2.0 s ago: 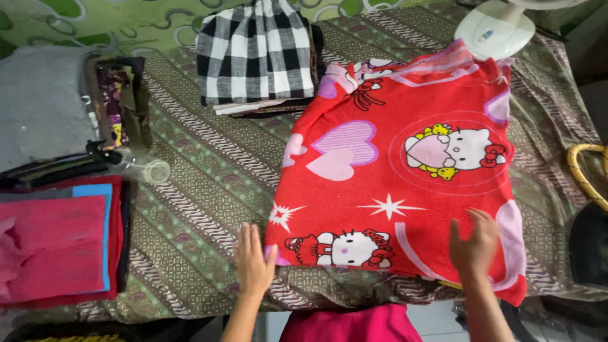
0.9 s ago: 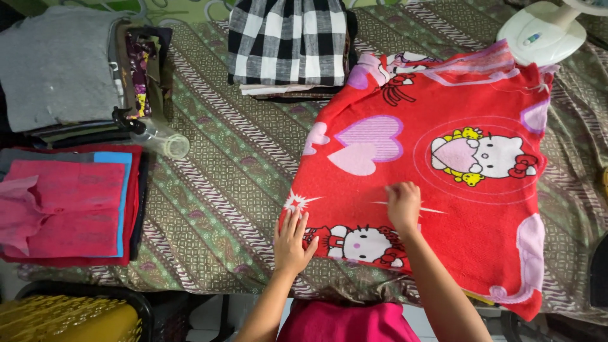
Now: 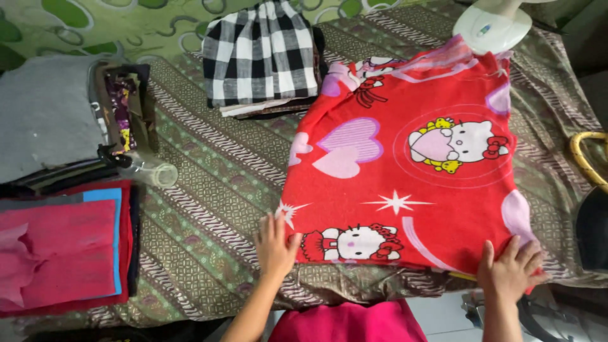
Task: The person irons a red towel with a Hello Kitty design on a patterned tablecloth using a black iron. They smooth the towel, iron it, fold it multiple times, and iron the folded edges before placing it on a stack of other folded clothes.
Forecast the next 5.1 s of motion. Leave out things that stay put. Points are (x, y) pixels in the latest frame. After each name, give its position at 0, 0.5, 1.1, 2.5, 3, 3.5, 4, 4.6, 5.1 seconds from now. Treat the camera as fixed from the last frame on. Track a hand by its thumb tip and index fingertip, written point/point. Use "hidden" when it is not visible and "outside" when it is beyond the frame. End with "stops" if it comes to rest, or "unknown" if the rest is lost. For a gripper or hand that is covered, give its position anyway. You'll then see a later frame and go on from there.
black iron with wooden handle: (595, 233) (595, 233) outside (358, 230) (363, 231) (479, 243) (502, 207) (455, 218) (366, 183)
left hand: (300, 232)/(281, 211) (328, 235)/(310, 210) (327, 232)/(311, 210) (284, 251)/(274, 240) (281, 252)/(269, 244) (276, 248)/(265, 241) (334, 220)/(319, 194) (322, 221)/(303, 198) (323, 222)/(300, 198)
right hand: (488, 244)/(519, 238) (503, 232)/(529, 217) outside (339, 235)/(352, 223) (343, 231)/(355, 221) (477, 225)/(503, 237) (517, 181)/(539, 201) (449, 207)/(472, 203) (351, 179)/(362, 168)

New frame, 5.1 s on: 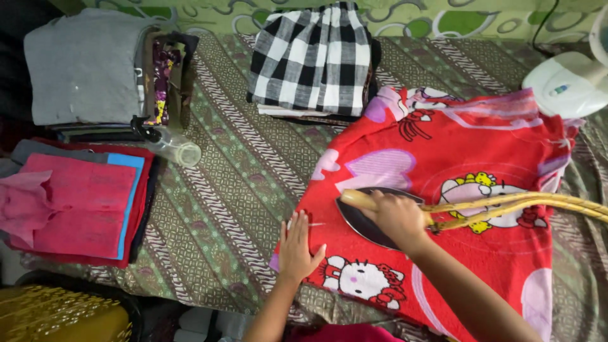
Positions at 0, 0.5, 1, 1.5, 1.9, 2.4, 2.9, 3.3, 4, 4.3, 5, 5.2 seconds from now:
black iron with wooden handle: (380, 215) (376, 182) (483, 202) (547, 166) (461, 192) (394, 157) (500, 148) (528, 167) (384, 151) (390, 185) (464, 234) (486, 187)
left hand: (325, 246)/(308, 216) (324, 248)/(315, 219) (358, 223)/(348, 192) (357, 222)/(347, 190) (358, 221)/(343, 189) (356, 220)/(344, 188) (357, 220)/(344, 188) (356, 219)/(343, 187) (354, 221)/(341, 189) (341, 224)/(324, 197) (328, 232)/(315, 206) (328, 232)/(315, 206)
right hand: (365, 212)/(380, 203) (365, 161)/(383, 161) (493, 181)/(510, 193) (554, 142)/(584, 161) (452, 187)/(471, 175) (380, 139)/(399, 135) (512, 118)/(530, 141) (526, 144)/(560, 154) (370, 128)/(390, 131) (376, 176)/(396, 170) (460, 224)/(480, 222) (492, 162)/(511, 177)

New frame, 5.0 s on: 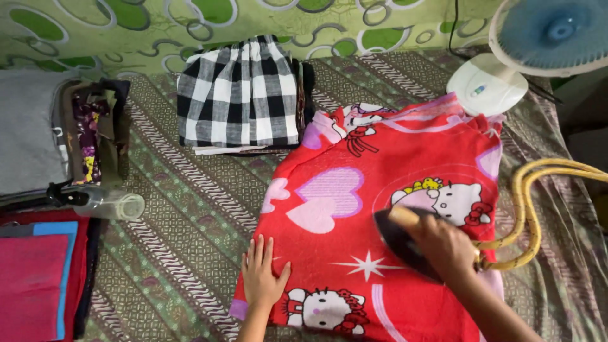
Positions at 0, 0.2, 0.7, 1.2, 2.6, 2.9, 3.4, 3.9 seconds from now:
black iron with wooden handle: (418, 241) (430, 192) (441, 190) (379, 286) (468, 273) (469, 204) (465, 208) (356, 221)
left hand: (289, 263)/(271, 238) (289, 263)/(272, 239) (288, 262)/(271, 238) (271, 269)/(262, 247) (305, 270)/(293, 241) (302, 270)/(290, 242) (302, 269)/(290, 240) (301, 269)/(283, 240)
right hand: (413, 232)/(431, 228) (430, 169)/(450, 179) (431, 170)/(453, 173) (370, 299)/(382, 280) (475, 252)/(498, 271) (480, 179)/(498, 196) (471, 196)/(486, 193) (337, 214)/(357, 199)

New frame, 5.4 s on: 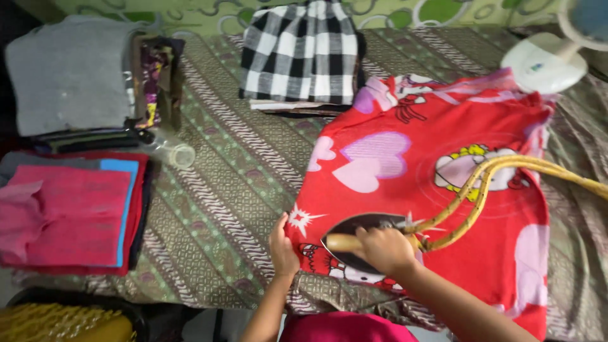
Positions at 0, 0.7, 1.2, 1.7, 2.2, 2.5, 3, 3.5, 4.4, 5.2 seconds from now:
black iron with wooden handle: (369, 244) (472, 252) (509, 160) (489, 208) (483, 206) (463, 184) (389, 190) (354, 175) (399, 260) (554, 247)
left hand: (285, 239)/(288, 217) (379, 241)/(369, 207) (377, 243)/(370, 208) (378, 242)/(370, 208) (376, 242)/(368, 209) (374, 245)/(364, 208) (326, 230)/(307, 203) (309, 240)/(289, 217) (315, 237)/(303, 213) (318, 239)/(306, 216)
right hand: (355, 249)/(366, 237) (483, 233)/(504, 252) (533, 134)/(545, 148) (502, 192)/(508, 186) (496, 180)/(516, 197) (460, 165)/(480, 172) (382, 166)/(396, 168) (332, 166)/(349, 156) (399, 267)/(405, 263) (590, 224)/(604, 249)

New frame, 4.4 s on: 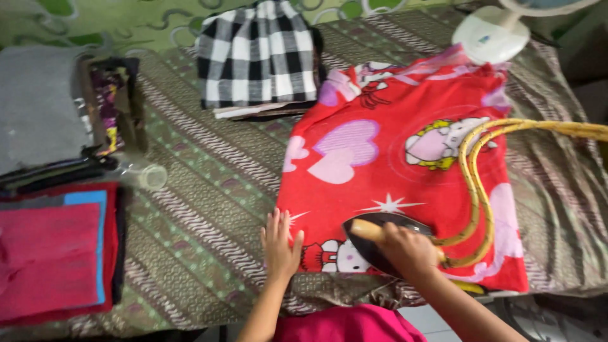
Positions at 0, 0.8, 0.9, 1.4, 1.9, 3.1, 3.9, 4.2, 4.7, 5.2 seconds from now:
red Hello Kitty towel: (399, 176) (399, 176) (399, 176) (405, 177) (397, 174) (424, 223) (410, 159) (410, 159) (410, 169) (403, 217)
black iron with wooden handle: (389, 242) (531, 203) (544, 200) (573, 204) stops
left hand: (303, 233)/(288, 212) (307, 235)/(291, 214) (307, 235)/(292, 213) (290, 240)/(270, 232) (293, 241)/(285, 237) (280, 250)/(286, 240) (342, 133)/(330, 118) (337, 145)/(321, 122) (319, 193)/(302, 192) (309, 258)/(292, 251)
right hand: (390, 248)/(394, 243) (556, 176)/(573, 197) (566, 176)/(586, 196) (523, 218)/(561, 209) (482, 261)/(494, 278) outside (458, 124)/(483, 109) (425, 139)/(442, 112) (497, 183)/(519, 196) (500, 237)/(520, 243)

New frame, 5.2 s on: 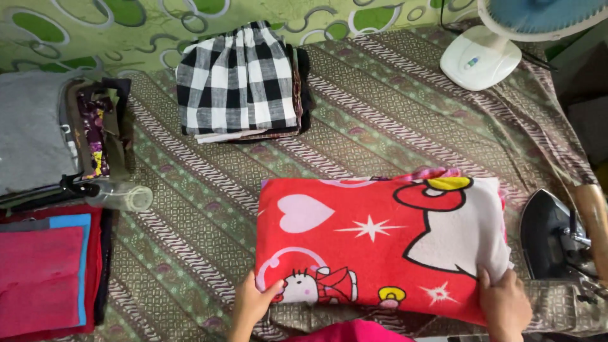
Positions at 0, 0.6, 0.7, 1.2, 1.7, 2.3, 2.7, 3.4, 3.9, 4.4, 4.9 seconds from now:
black iron with wooden handle: (561, 235) (561, 235) (561, 235) (561, 235) (561, 235) (564, 239) (575, 264) (405, 279) (305, 253) (307, 220) (372, 244)
left hand: (281, 286)/(266, 277) (276, 188)/(269, 188) (277, 186)/(271, 185) (367, 212)/(362, 187) (333, 217)/(319, 194) (320, 238)/(299, 212) (284, 248)/(259, 232) (259, 288)/(258, 284) (265, 289)/(265, 285) (263, 292)/(264, 288) (307, 243)/(292, 216)
right hand: (482, 270)/(504, 277) (488, 181)/(495, 187) (498, 176)/(506, 185) (379, 218)/(393, 191) (426, 223)/(451, 195) (568, 217)/outside outside (383, 282)/(408, 276) (277, 259)/(295, 246) (284, 205)/(306, 201) (347, 236)/(372, 231)

